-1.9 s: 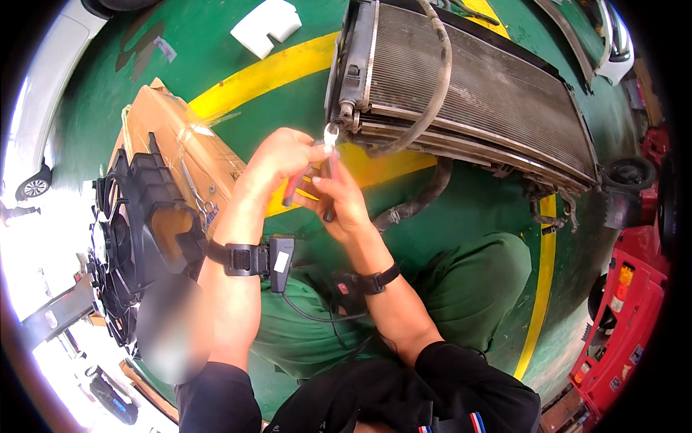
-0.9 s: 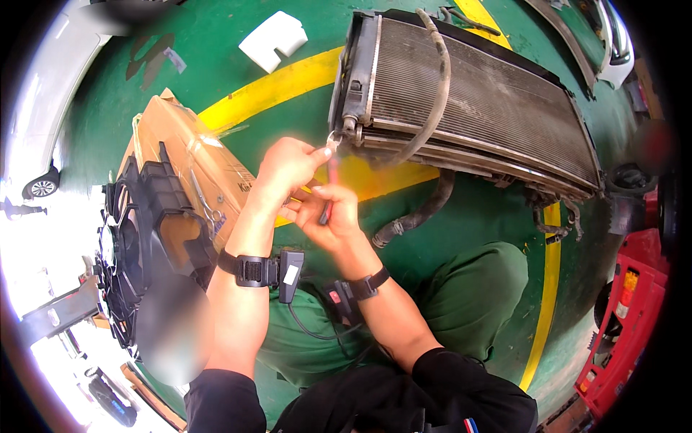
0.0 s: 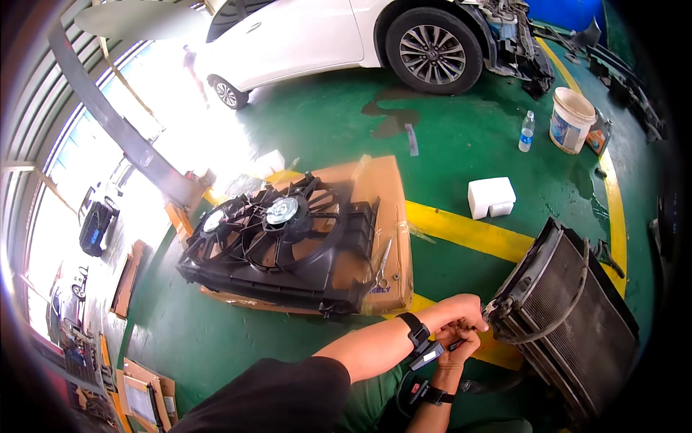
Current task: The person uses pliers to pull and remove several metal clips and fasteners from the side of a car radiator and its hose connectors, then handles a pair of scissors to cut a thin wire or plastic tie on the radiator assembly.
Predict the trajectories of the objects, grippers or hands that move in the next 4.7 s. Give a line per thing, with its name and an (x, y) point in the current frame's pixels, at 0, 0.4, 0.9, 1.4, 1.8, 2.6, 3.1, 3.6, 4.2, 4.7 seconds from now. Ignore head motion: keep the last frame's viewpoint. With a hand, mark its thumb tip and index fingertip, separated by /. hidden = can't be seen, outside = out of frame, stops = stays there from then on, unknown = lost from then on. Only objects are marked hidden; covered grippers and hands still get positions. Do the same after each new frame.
red-handled cutting pliers: (467, 328) (482, 315) (480, 310) (478, 315) (470, 319) (471, 321) (470, 323) (472, 320) (472, 320) (476, 325)
left hand: (483, 328)/(471, 324) (479, 328)/(472, 319) (473, 322)/(471, 315) (479, 328)/(468, 322) (478, 328)/(461, 325) (477, 328)/(460, 326) (473, 330)/(461, 324) (482, 325)/(477, 329) (485, 325)/(482, 328) (493, 322)/(490, 331)
right hand: (464, 329)/(463, 316) (462, 328)/(461, 318) (462, 320)/(457, 308) (463, 324)/(461, 310) (452, 331)/(451, 315) (452, 336)/(448, 322) (448, 336)/(454, 320) (467, 330)/(463, 323) (446, 327)/(478, 332) (453, 338)/(480, 332)

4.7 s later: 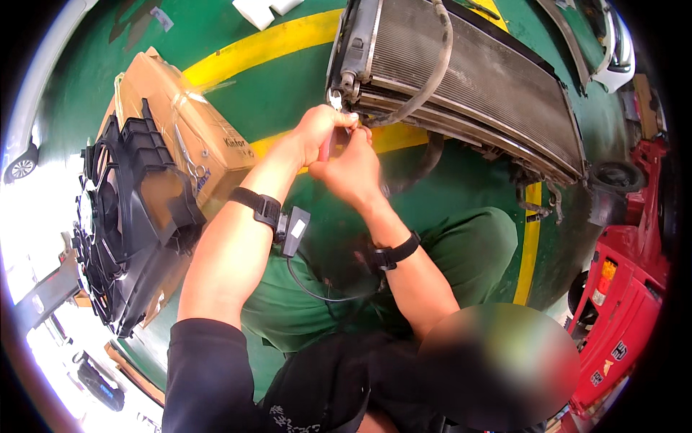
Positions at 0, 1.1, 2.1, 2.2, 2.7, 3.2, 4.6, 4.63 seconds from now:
red-handled cutting pliers: (335, 132) (351, 127) (367, 124) (364, 124) (356, 123) (348, 119) (452, 59) (470, 65)
silver scissors: (188, 157) (188, 157) (188, 157) (188, 157) (188, 157) (188, 157) (301, 103) (304, 106)
left hand: (354, 116)/(358, 127) (362, 124)/(366, 127) (380, 144)/(374, 155) (379, 150)/(371, 159) (367, 142)/(363, 157) (360, 141)/(355, 154) (295, 110)/(289, 112) (301, 111)/(294, 113)
right hand: (317, 165)/(347, 135) (347, 164)/(363, 137) (347, 180)/(340, 170) (344, 180)/(338, 171) (340, 178)/(337, 174) (336, 176)/(334, 174) (411, 96)/(427, 62) (430, 91)/(442, 64)

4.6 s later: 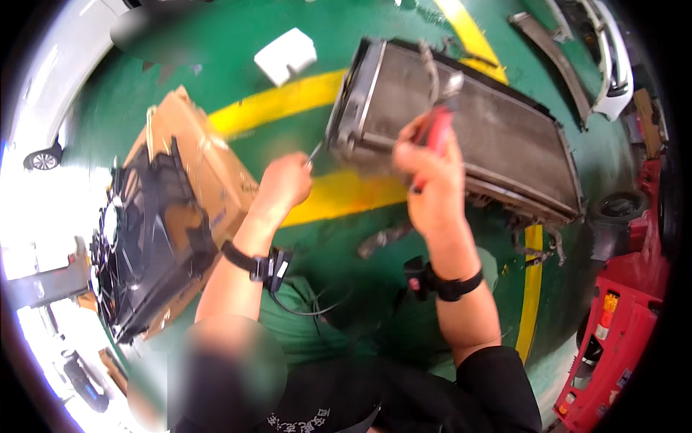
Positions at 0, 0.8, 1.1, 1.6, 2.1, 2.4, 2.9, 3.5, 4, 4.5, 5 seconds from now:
red-handled cutting pliers: (437, 124) (429, 145) (420, 144) (360, 174) (356, 177) (351, 185) (346, 191) (378, 181) (385, 166) (369, 163) (367, 158)
silver scissors: (308, 161) (311, 170) (314, 171) (305, 160) (309, 163) (310, 172) (318, 171) (331, 164) (339, 160) stops
left hand: (306, 165)/(301, 166) (310, 175)/(310, 172) (311, 180)/(311, 174) (318, 163)/(314, 156) (328, 172)/(322, 168) (320, 175)/(318, 178) (323, 175)/(318, 175) (333, 183)/(328, 171) (363, 184)/(340, 165) (340, 165)/(338, 165) (336, 126)/(329, 116)
right hand: (400, 151)/(414, 126) (408, 143)/(415, 135) (400, 144)/(406, 136) (339, 192)/(347, 180) (334, 195)/(344, 190) (332, 203)/(341, 198) (325, 208)/(336, 203) (350, 193)/(362, 188) (364, 176)/(368, 174) (346, 172)/(357, 174) (351, 170)/(367, 169)

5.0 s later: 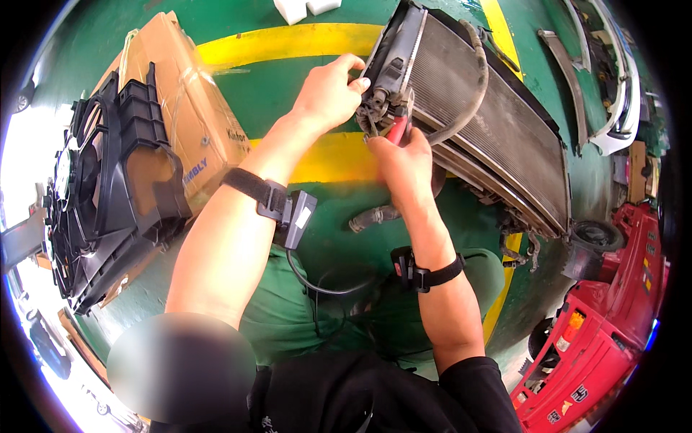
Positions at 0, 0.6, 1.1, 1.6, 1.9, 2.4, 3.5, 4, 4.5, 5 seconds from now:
red-handled cutting pliers: (398, 128) (403, 121) (436, 135) (544, 182) (562, 193) (550, 187) (520, 154) (501, 145) (451, 118) (437, 121)
silver scissors: (371, 127) (374, 125) (449, 131) (532, 147) (561, 161) (545, 152) (503, 118) (480, 119) (412, 107) (405, 99)
left hand: (366, 82)/(356, 68) (349, 97)/(366, 78) (316, 141)/(312, 127) (354, 210)/(357, 208) (352, 210)/(352, 208) (345, 167)/(337, 169) (210, 127)/(210, 132) (417, 76)/(424, 88) (395, 56)/(400, 76) (390, 54)/(396, 61)
right hand: (377, 138)/(392, 140) (384, 135)/(397, 138) (417, 150)/(428, 150) (556, 163)/(549, 165) (582, 184)/(559, 149) (571, 175)/(539, 128) (526, 137)/(517, 120) (498, 136)/(486, 118) (438, 145)/(445, 136) (426, 147)/(416, 131)

